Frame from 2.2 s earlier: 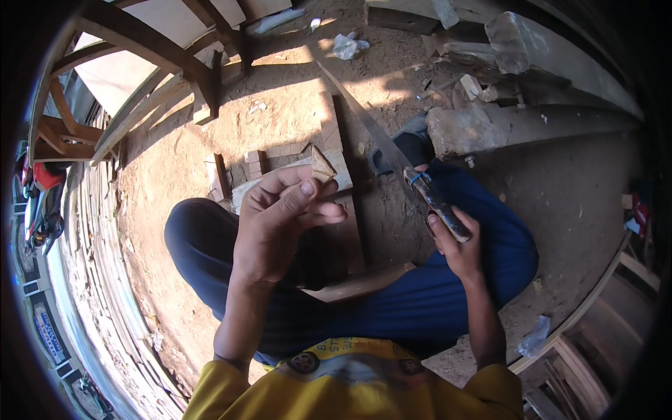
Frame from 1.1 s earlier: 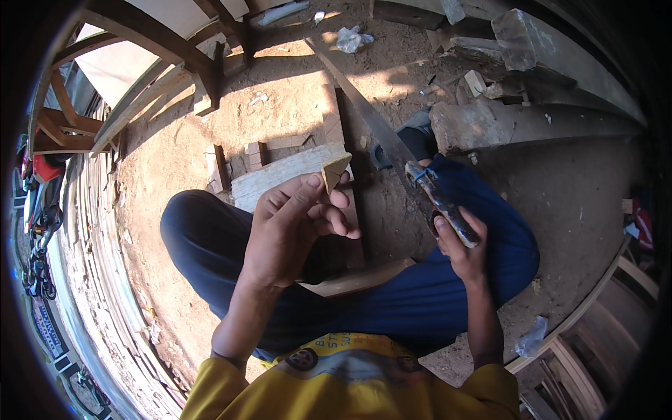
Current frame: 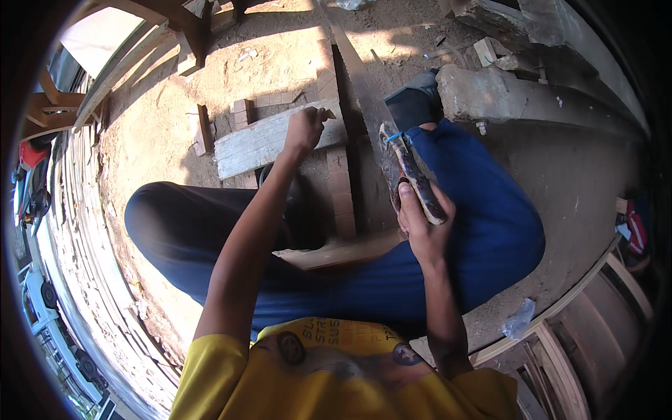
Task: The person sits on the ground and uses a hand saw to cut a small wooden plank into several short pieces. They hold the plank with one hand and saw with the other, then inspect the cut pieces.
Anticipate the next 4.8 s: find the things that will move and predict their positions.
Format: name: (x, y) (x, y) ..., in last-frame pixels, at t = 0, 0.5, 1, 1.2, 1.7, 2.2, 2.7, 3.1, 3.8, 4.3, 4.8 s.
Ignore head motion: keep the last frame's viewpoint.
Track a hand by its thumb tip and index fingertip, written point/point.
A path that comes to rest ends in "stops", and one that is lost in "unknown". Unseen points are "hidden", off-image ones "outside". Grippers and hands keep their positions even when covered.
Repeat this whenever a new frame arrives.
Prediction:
hand saw: (378, 118) (369, 116) (340, 121) (338, 123) (340, 131) (338, 129) (338, 133) (339, 130) (341, 137) (344, 140) (346, 143)
left hand: (324, 108)/(321, 118) (319, 117)/(316, 111) (328, 122)/(324, 117) (329, 123)/(324, 119) (331, 119)/(322, 120) (330, 118)/(322, 118) (330, 119)/(323, 119) (332, 120)/(320, 116) (332, 120)/(295, 102) stops
right hand: (403, 189)/(398, 186) (383, 176)/(384, 184) (356, 170)/(362, 180) (356, 171)/(363, 181) (353, 179)/(360, 189) (351, 179)/(354, 186) (348, 183)/(351, 190) (350, 177)/(354, 187) (351, 183)/(356, 192) (360, 188)/(364, 197) (357, 189)/(362, 199)

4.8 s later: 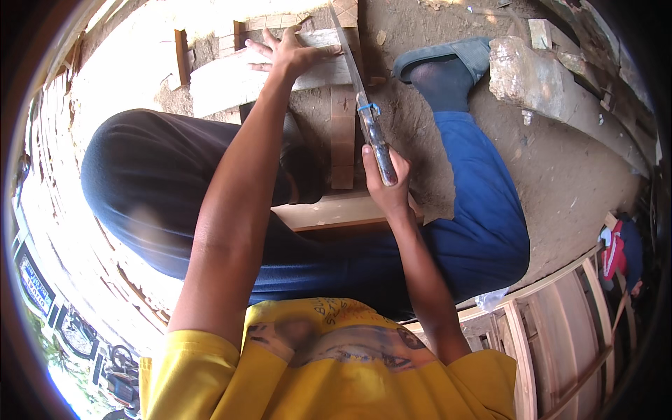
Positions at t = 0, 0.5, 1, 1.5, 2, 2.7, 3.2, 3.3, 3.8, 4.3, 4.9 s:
hand saw: (358, 85) (354, 72) (355, 80) (366, 99) (370, 92) (369, 90) (374, 105) (371, 91) (373, 102) (365, 86) (368, 87)
left hand: (337, 53)/(295, 28) (339, 59)/(338, 51) (335, 57)/(336, 52) (332, 57)/(339, 51) (331, 55)/(339, 48) (331, 56)/(338, 51) (331, 56)/(337, 51) (332, 54)/(338, 49) (331, 56)/(338, 50) (330, 57)/(337, 52) (333, 53)/(332, 46)
right hand: (365, 145)/(368, 156) (360, 129)/(367, 145) (360, 137)/(365, 150) (378, 158)/(381, 166) (386, 151)/(391, 164) (381, 149)/(384, 159) (387, 160)/(391, 171) (385, 151)/(389, 162) (385, 157)/(390, 170) (374, 142)/(380, 151) (377, 144)/(380, 156)

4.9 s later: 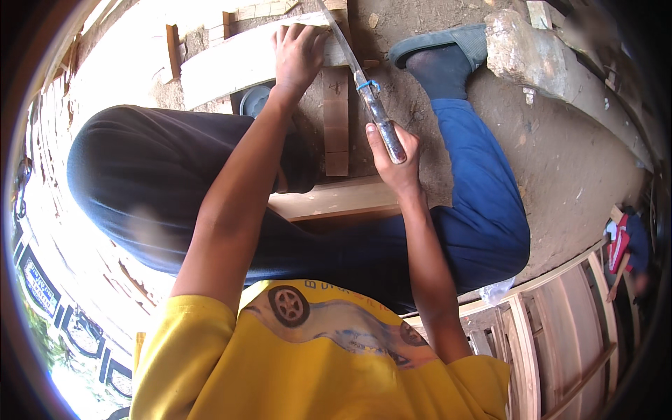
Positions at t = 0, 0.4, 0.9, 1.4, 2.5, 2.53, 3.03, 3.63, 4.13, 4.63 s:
hand saw: (357, 69) (351, 74) (351, 75) (349, 76) (354, 88) (357, 94) (356, 83) (360, 95) (352, 71) (358, 92)
left hand: (323, 39)/(322, 32) (323, 35)/(321, 28) (330, 28)/(288, 12) (332, 32)/(324, 25) (333, 35)/(324, 32) stops
right hand: (369, 127)/(373, 140) (360, 134)/(366, 146) (355, 135)/(361, 150) (354, 136)/(360, 150) (360, 152)/(367, 165) (362, 154)/(368, 167) (365, 143)/(371, 160) (367, 150)/(372, 166) (359, 136)/(364, 149) (365, 147)/(371, 163)

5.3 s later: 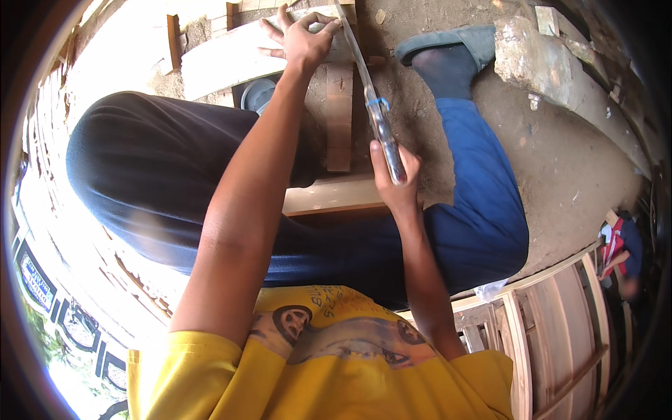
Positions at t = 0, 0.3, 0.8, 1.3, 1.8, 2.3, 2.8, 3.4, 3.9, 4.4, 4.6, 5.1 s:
hand saw: (369, 84) (370, 85) (365, 60) (371, 76) (364, 60) (363, 69) (364, 62) (361, 58) (399, 58) (404, 52) (394, 54) (393, 56)
small triangular wood piece: (339, 23) (341, 24) (340, 22) (339, 23) (340, 23) (341, 23) (343, 23) (343, 22) (341, 22) (343, 16) (395, 1) (368, 191)
left hand: (341, 24)/(328, 24) (340, 21)/(325, 21) (339, 23)/(326, 23) (341, 23)/(329, 21) (342, 23)/(330, 20) (338, 24)/(330, 21) (343, 22)/(329, 24) (346, 26)/(334, 25) (340, 21)/(330, 22) (340, 15)/(337, 13) outside (340, 192)/(345, 168)
right hand: (371, 138)/(377, 154) (374, 134)/(380, 150) (373, 121)/(379, 138) (377, 133)/(380, 148) (366, 122)/(369, 136) (362, 128)/(368, 144) (363, 122)/(370, 140) (365, 123)/(373, 142) (398, 115)/(396, 122) (384, 115)/(391, 101) (378, 110)/(390, 89) (389, 215)/(367, 216)

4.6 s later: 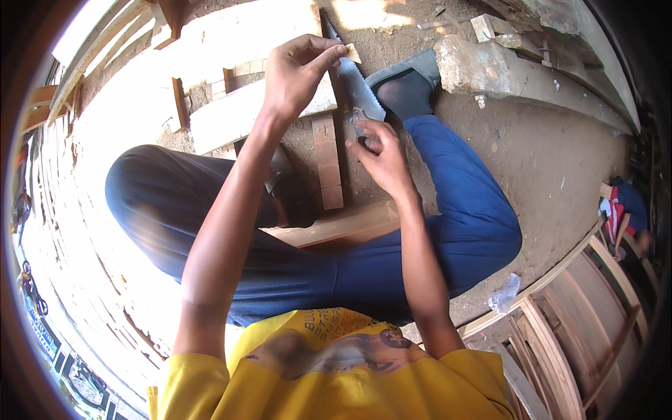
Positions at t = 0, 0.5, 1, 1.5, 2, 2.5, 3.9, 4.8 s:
small triangular wood piece: (352, 54) (349, 174) (338, 235) (323, 269) (337, 290) (335, 210) (346, 167) (472, 74)
left hand: (340, 52)/(337, 51) (330, 174)/(331, 162) (337, 251)/(334, 219) (341, 291)/(318, 262) (333, 301)/(316, 301) (277, 172)/(303, 197) (321, 164)/(336, 157) (321, 138)/(331, 144)
right hand: (357, 145)/(363, 127) (365, 184)/(353, 199) (348, 235)/(351, 216) (337, 277)/(344, 259) (335, 317)/(337, 314) (334, 219)/(319, 231) (343, 175)/(342, 161) (481, 82)/(483, 76)

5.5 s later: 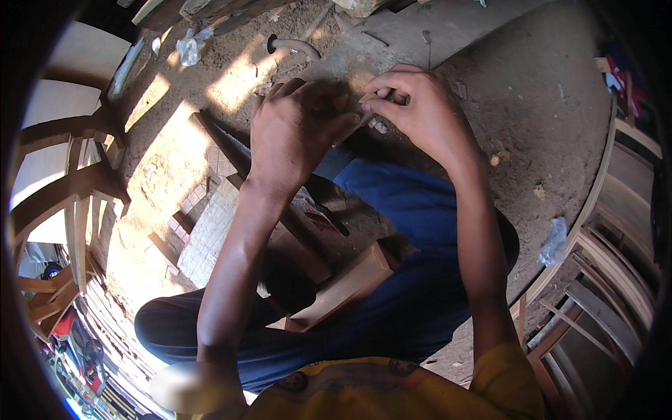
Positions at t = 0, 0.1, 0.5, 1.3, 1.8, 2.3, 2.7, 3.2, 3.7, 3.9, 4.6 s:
hand saw: (304, 197) (304, 197) (304, 197) (304, 197) (304, 197) (304, 197) (304, 197) (304, 197) (304, 197) (253, 194) (222, 229)
small triangular wood piece: (369, 99) (370, 96) (369, 91) (360, 102) (351, 99) (352, 101) (352, 102) (351, 96) stops
left hand: (343, 111)/(336, 93) (338, 105)/(334, 92) (323, 88)/(323, 73) (324, 105)/(331, 92) (327, 103)/(335, 88) (328, 104)/(333, 92) (333, 107)/(338, 92) (289, 96)/(287, 75) (200, 185)/(195, 178) (211, 197)/(202, 182) (204, 187)/(204, 182)
right hand: (372, 102)/(373, 88) (374, 100)/(375, 88) (375, 99)/(375, 82) (371, 101)/(364, 86) (364, 100)/(360, 90) (360, 102)/(355, 92) (357, 104)/(353, 92) (367, 103)/(361, 84) (337, 236)/(343, 202) (344, 218)/(350, 194) (329, 226)/(330, 215)

